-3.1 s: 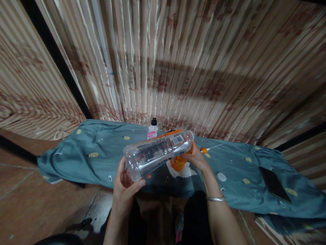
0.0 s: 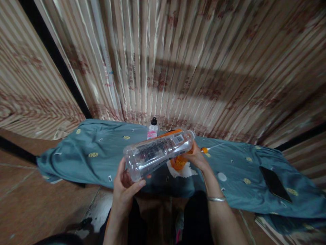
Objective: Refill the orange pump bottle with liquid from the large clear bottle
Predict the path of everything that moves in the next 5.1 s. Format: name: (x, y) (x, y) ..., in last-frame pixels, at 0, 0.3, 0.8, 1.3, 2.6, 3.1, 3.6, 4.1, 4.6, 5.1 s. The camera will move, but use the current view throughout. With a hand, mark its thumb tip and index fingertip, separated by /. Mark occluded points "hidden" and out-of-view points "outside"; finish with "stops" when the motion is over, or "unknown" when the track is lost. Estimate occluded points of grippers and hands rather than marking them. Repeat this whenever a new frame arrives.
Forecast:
left hand: (146, 178)/(134, 155) (146, 178)/(134, 156) (145, 179)/(135, 155) (144, 175)/(135, 156) (142, 174)/(137, 159) (142, 175)/(136, 169) (142, 175)/(137, 160) stops

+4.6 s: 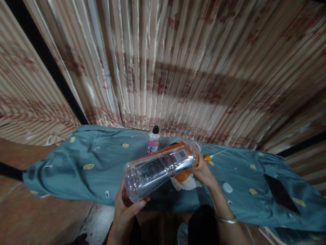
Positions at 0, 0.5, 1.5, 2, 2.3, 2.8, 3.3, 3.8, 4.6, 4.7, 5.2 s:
left hand: (145, 198)/(138, 175) (146, 198)/(138, 174) (146, 199)/(137, 175) (146, 199)/(138, 177) (146, 199)/(136, 173) (146, 199)/(137, 175) (146, 199)/(137, 178) (146, 200)/(136, 174) (146, 201)/(138, 189) (146, 202)/(138, 189) (146, 203)/(137, 176)

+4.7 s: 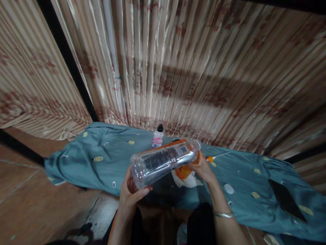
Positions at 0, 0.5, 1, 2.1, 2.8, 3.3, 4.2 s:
left hand: (149, 187)/(142, 178) (150, 188)/(142, 167) (151, 189)/(142, 173) (151, 189)/(143, 162) (152, 190)/(143, 169) (152, 190)/(143, 166) (152, 189)/(139, 164)

